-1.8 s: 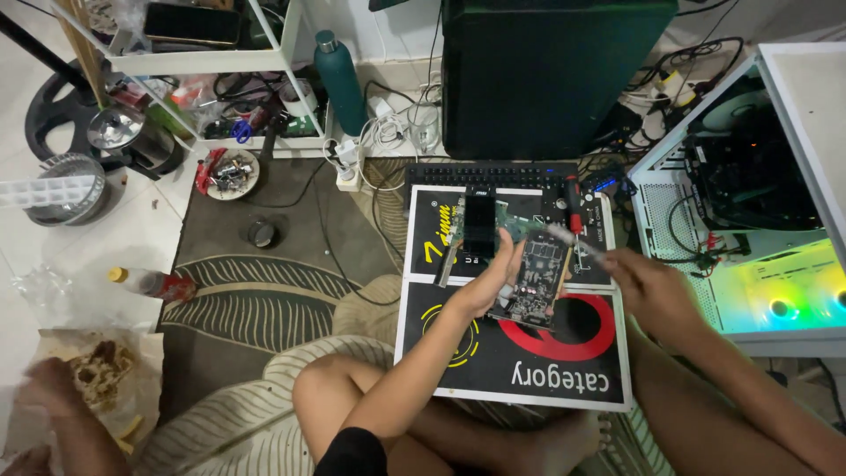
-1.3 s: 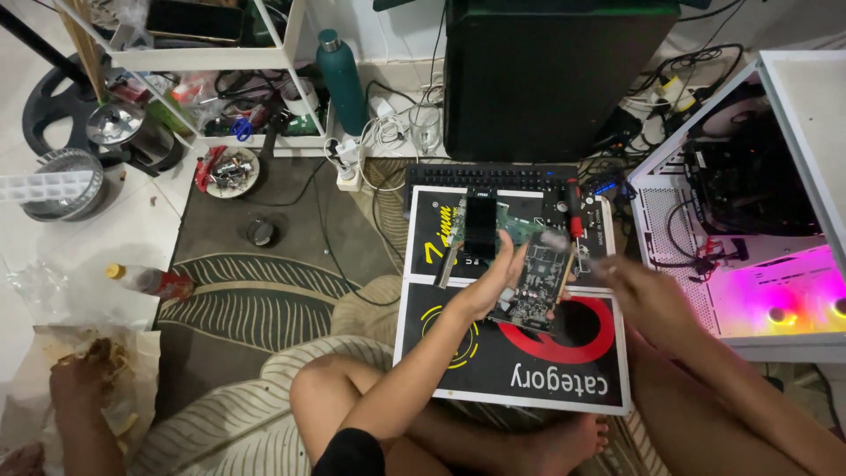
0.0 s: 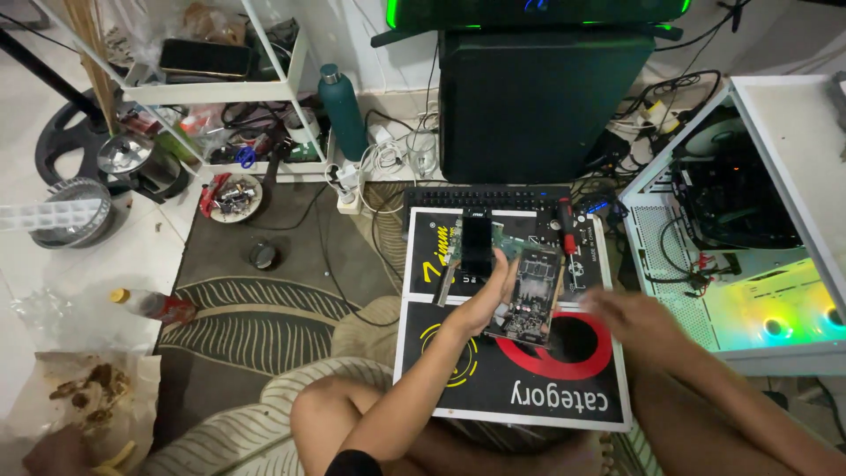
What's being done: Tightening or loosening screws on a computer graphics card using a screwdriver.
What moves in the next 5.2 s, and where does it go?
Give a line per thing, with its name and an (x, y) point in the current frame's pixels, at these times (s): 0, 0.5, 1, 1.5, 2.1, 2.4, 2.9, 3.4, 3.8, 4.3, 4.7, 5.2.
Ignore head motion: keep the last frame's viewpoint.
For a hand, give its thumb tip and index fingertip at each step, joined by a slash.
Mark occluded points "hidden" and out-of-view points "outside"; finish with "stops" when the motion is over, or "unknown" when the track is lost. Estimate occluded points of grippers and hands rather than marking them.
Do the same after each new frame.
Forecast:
toothbrush: (571, 304) (576, 289) (587, 274) (584, 273) (566, 307) (582, 282) (590, 276) (578, 290) (579, 294) (582, 288) (557, 317) (567, 304)
left hand: (503, 239)/(527, 243) (494, 242)/(522, 246) (495, 254)/(547, 255) (496, 254)/(554, 254) (488, 251)/(525, 251) (489, 250)/(536, 250) (485, 247)/(541, 247) (487, 250)/(527, 253) (498, 231)/(528, 240) (491, 249)/(539, 252) (505, 247)/(545, 248) (504, 249)/(535, 257)
right hand: (593, 307)/(585, 299) (591, 302)/(587, 292) (604, 292)/(593, 282) (602, 293)/(592, 278) (584, 317)/(574, 320) (602, 296)/(587, 290) (611, 295)/(604, 291) (602, 305)/(592, 298) (609, 312)/(598, 299) (600, 301)/(591, 294) (575, 326)/(574, 319) (585, 311)/(576, 313)

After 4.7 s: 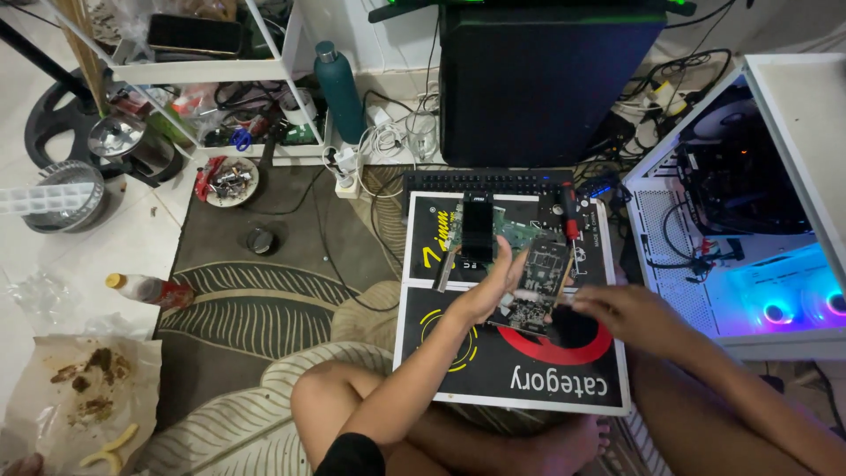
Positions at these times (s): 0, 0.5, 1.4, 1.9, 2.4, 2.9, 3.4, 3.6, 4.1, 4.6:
black graphics card: (537, 287) (535, 288) (530, 284) (532, 281) (534, 285) (524, 273) (522, 276) (523, 276) (533, 285) (533, 291)
toothbrush: (560, 301) (570, 289) (564, 300) (570, 298) (569, 290) (576, 287) (567, 296) (575, 278) (591, 257) (581, 260)
left hand: (509, 230)/(550, 232) (508, 233)/(539, 241) (487, 236)/(550, 243) (489, 236)/(541, 236) (495, 239)/(534, 243) (479, 233)/(520, 229) (472, 228)/(531, 224) (483, 224)/(529, 223) (492, 232)/(554, 239) (495, 238)/(557, 244)
right hand: (579, 310)/(577, 304) (589, 295)/(580, 298) (586, 311)/(577, 309) (596, 307)/(583, 307) (594, 294)/(590, 285) (600, 300)/(591, 289) (592, 303)/(587, 295) (599, 294)/(591, 287) (609, 278)/(606, 265) (603, 282)/(595, 274)

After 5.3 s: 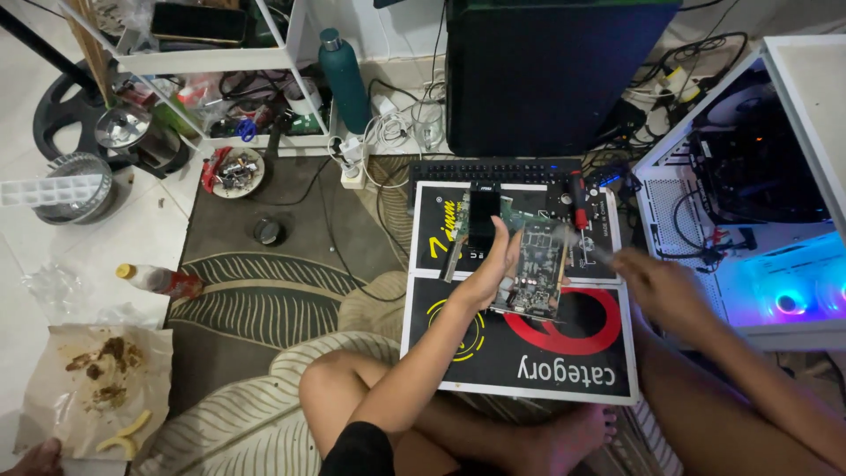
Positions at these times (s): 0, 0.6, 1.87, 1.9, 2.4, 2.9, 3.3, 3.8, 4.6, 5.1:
black graphics card: (535, 271) (538, 272) (548, 273) (548, 273) (543, 237) (544, 232) (541, 243) (543, 250) (550, 259) (551, 264)
toothbrush: (598, 251) (576, 282) (579, 252) (579, 252) (628, 224) (610, 234) (590, 272) (600, 250) (579, 274) (563, 281)
left hand: (496, 221)/(542, 226) (501, 222)/(547, 227) (510, 232)/(527, 241) (509, 232)/(527, 240) (521, 237)/(524, 216) (532, 246)/(541, 242) (542, 282)/(551, 250) (544, 294)/(560, 241) (544, 267)/(556, 259) (546, 299)/(560, 263)
right hand: (622, 272)/(614, 265) (597, 291)/(592, 294) (576, 296)/(572, 275) (576, 297)/(575, 280) (599, 270)/(620, 261) (602, 262)/(605, 272) (605, 289)/(595, 279) (620, 268)/(614, 259) (597, 288)/(586, 266) (596, 304)/(566, 282)

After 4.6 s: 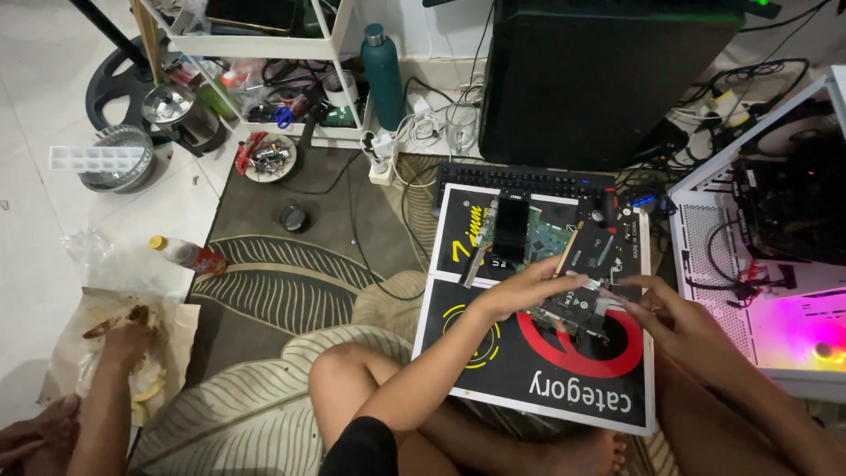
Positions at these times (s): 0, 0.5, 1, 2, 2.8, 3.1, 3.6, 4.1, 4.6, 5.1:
toothbrush: (613, 294) (595, 299) (605, 296) (621, 308) (599, 320) (598, 316) (596, 316) (590, 319) (590, 312) (603, 297)
left hand: (578, 283)/(590, 276) (577, 316)/(595, 280) (575, 324)/(603, 267) (556, 245)/(586, 254) (545, 239)/(575, 246) (551, 239)/(590, 257) (544, 239)/(579, 240) (538, 238)/(597, 249) (530, 239)/(584, 244) (540, 243)/(587, 252)
right hand: (631, 310)/(621, 286) (628, 326)/(598, 301) (646, 329)/(610, 314) (622, 318)/(600, 306) (621, 333)/(621, 334) (622, 326)/(619, 333) (620, 328)/(615, 331) (615, 327)/(611, 334) (613, 323)/(616, 328) (626, 311)/(623, 316)

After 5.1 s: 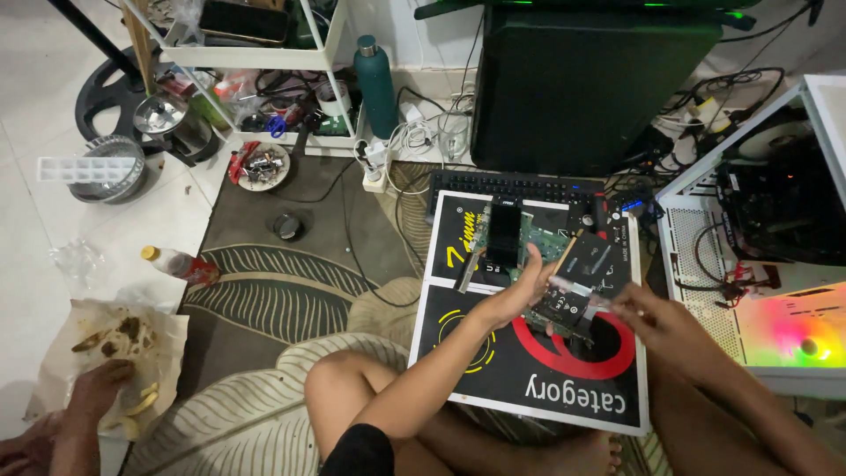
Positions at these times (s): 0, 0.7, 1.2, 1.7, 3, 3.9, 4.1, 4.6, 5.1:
toothbrush: (594, 297) (602, 293) (603, 295) (603, 302) (598, 286) (610, 279) (607, 281) (602, 299) (584, 316)
left hand: (530, 246)/(577, 254) (574, 304)/(585, 280) (573, 300)/(581, 276) (549, 251)/(576, 268) (534, 246)/(585, 260) (534, 248)/(584, 264) (534, 246)/(589, 264) (530, 244)/(584, 265) (528, 230)/(584, 247)
right hand: (616, 311)/(613, 316) (626, 311)/(617, 310) (627, 315)/(613, 308) (625, 317)/(608, 312) (628, 310)/(598, 283) (632, 298)/(604, 269) (632, 298)/(607, 275) (620, 312)/(621, 320) (609, 330)/(611, 329)

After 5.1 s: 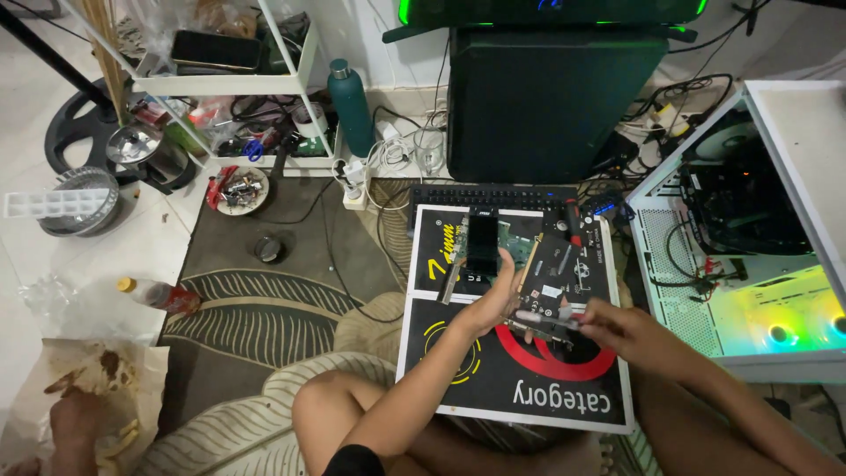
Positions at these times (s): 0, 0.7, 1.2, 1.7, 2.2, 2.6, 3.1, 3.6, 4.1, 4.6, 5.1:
toothbrush: (563, 321) (588, 285) (587, 283) (587, 288) (580, 313) (601, 272) (607, 267) (606, 267) (600, 266) (600, 268) (630, 254)
left hand: (502, 240)/(558, 253) (507, 256)/(563, 280) (506, 256)/(561, 273) (507, 258)/(559, 274) (533, 268)/(554, 273) (533, 270)/(554, 281) (534, 271)/(547, 275) (529, 265)/(554, 289) (554, 322)/(567, 287) (554, 323)/(567, 287) (528, 263)/(565, 265)
right hand: (588, 333)/(589, 332) (609, 305)/(605, 307) (612, 305)/(609, 302) (607, 305)/(602, 309) (600, 324)/(596, 336) (626, 295)/(622, 295) (634, 293)/(631, 292) (630, 294)/(633, 291) (625, 293)/(626, 290) (625, 293)/(628, 287) (649, 275)/(638, 281)

